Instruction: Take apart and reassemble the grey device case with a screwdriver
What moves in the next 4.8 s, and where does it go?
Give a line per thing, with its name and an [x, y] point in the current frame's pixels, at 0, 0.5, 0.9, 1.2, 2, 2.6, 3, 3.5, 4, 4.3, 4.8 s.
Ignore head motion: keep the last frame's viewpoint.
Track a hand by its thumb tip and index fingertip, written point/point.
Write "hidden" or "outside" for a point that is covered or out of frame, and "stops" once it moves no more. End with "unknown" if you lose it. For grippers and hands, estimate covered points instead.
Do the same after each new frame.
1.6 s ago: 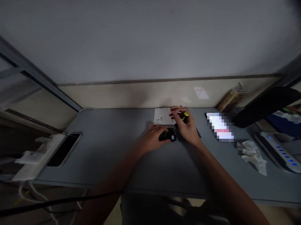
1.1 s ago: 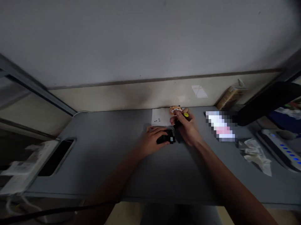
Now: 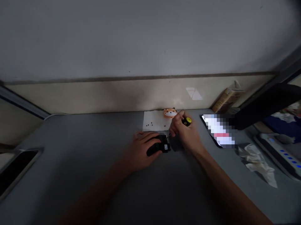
black and yellow screwdriver: [185, 122] [187, 122] [186, 121] [175, 124] [188, 122] [180, 122] [185, 122] [181, 117] [180, 117] [172, 122] [173, 122]
left hand: [160, 149]/[161, 144] [157, 149]/[160, 142] [159, 151]/[161, 143] [159, 151]/[161, 143] [160, 151]/[161, 143] [158, 149]/[161, 143] [157, 148]/[161, 143] [155, 146]/[161, 143] [147, 134]/[152, 133] [150, 135]/[151, 134] [149, 133]/[150, 131]
right hand: [178, 113]/[178, 121] [178, 112]/[179, 120] [179, 113]/[179, 122] [179, 111]/[174, 118] [177, 112]/[183, 121] [185, 106]/[172, 116] [177, 112]/[176, 119] [183, 110]/[179, 114] [184, 109]/[182, 113] [177, 113]/[173, 117] [178, 113]/[174, 116]

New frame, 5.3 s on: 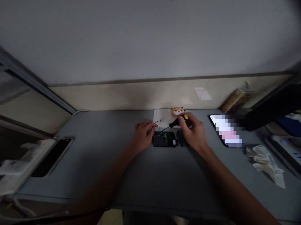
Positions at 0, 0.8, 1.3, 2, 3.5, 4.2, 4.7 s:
black and yellow screwdriver: [177, 122] [181, 120] [180, 121] [176, 123] [167, 119] [169, 121] [170, 120]
left hand: [153, 126]/[157, 127] [159, 131]/[159, 133] [156, 131]/[157, 130] [152, 128]/[155, 125] [155, 133]/[159, 134] stops
right hand: [178, 117]/[176, 118] [186, 111]/[182, 115] [182, 114]/[179, 116] [177, 117]/[176, 119] [175, 107]/[169, 115] [167, 110]/[173, 115] [170, 108]/[173, 114]

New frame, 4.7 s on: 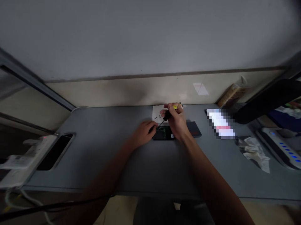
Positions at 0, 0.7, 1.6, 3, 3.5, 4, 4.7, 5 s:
black and yellow screwdriver: [168, 115] [176, 113] [171, 115] [186, 134] [184, 126] [186, 115] [186, 114] [188, 117]
device base with circuit board and label: [164, 133] [164, 133] [164, 133] [167, 133] [162, 134] [161, 136] [169, 135] [171, 133]
grey vented case cover: [194, 129] [194, 129] [194, 129] [179, 134] [173, 135] [173, 134] [172, 132] [171, 127]
left hand: [154, 127]/[158, 128] [154, 127]/[158, 128] [154, 127]/[158, 129] [163, 142]/[165, 127] [164, 142]/[167, 127] [165, 142]/[165, 130] [161, 130]/[160, 134] [160, 127]/[161, 130]
right hand: [168, 104]/[171, 109] [169, 103]/[172, 111] [170, 103]/[172, 109] [186, 142]/[177, 132] [172, 124]/[169, 124] [189, 107]/[182, 114] [189, 105]/[181, 113] [191, 105]/[186, 114]

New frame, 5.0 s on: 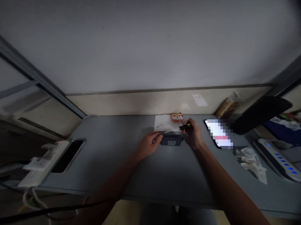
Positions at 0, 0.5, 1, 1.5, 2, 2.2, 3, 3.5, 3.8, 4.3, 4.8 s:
black and yellow screwdriver: [187, 127] [184, 128] [185, 129] [185, 129] [185, 128] [184, 129] [180, 126] [184, 125] [194, 127] [192, 129] [193, 131]
device base with circuit board and label: [171, 142] [171, 142] [171, 142] [172, 142] [172, 142] [172, 142] [171, 142] [165, 142] [167, 142] stops
left hand: [161, 135]/[163, 139] [161, 140]/[163, 137] [163, 139]/[163, 139] [163, 140]/[164, 138] [162, 140]/[164, 138] [162, 139]/[163, 137] [162, 140]/[163, 142] [154, 139]/[156, 140] [161, 139]/[163, 140] [167, 140]/[168, 140] [166, 140]/[170, 139]
right hand: [189, 116]/[185, 124] [186, 118]/[183, 127] [185, 118]/[182, 127] [186, 118]/[183, 127] [186, 118]/[183, 127] [186, 118]/[182, 128] [179, 122]/[176, 125] [186, 118]/[182, 124] [195, 120]/[195, 124] stops

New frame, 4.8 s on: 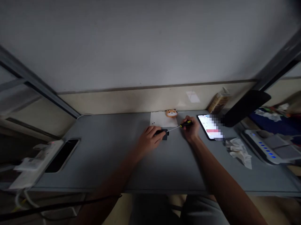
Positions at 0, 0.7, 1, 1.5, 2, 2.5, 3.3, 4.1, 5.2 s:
black and yellow screwdriver: [187, 124] [173, 121] [180, 118] [181, 118] [185, 119] [183, 120] [179, 122] stops
device base with circuit board and label: [165, 137] [164, 137] [164, 134] [164, 135] [164, 131] [163, 127] stops
left hand: [161, 134]/[165, 133] [157, 137]/[165, 131] [155, 134]/[155, 130] [157, 133]/[158, 129] [159, 138]/[160, 131] [151, 125]/[158, 128] [149, 129]/[156, 128] stops
right hand: [187, 115]/[188, 120] [172, 116]/[170, 120] [181, 110]/[176, 117] [182, 110]/[179, 117] [185, 110]/[183, 118] [185, 112]/[182, 119] [181, 114]/[178, 121] stops

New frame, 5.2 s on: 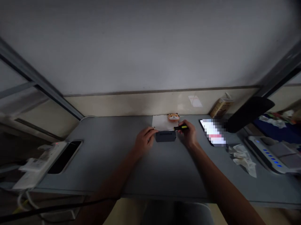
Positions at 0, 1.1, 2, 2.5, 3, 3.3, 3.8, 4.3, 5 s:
black and yellow screwdriver: [182, 128] [173, 127] [191, 125] [191, 125] [192, 125] [192, 125] [191, 124] [192, 124] [200, 135]
device base with circuit board and label: [166, 132] [165, 131] [172, 138] [172, 139] [172, 139] [172, 138] [172, 138] [172, 139] [177, 141]
left hand: [150, 134]/[159, 132] [144, 132]/[152, 134] [154, 134]/[159, 133] [162, 134]/[169, 132] [163, 136]/[171, 133] [163, 136]/[171, 133] [156, 133]/[162, 131] [155, 128]/[156, 129] [161, 132]/[162, 132]
right hand: [183, 119]/[180, 125] [173, 122]/[169, 126] [199, 112]/[191, 123] [199, 112]/[191, 123] [197, 113]/[192, 123] [198, 113]/[192, 122] [198, 113]/[191, 122] [199, 114]/[192, 121] [208, 122]/[199, 132]

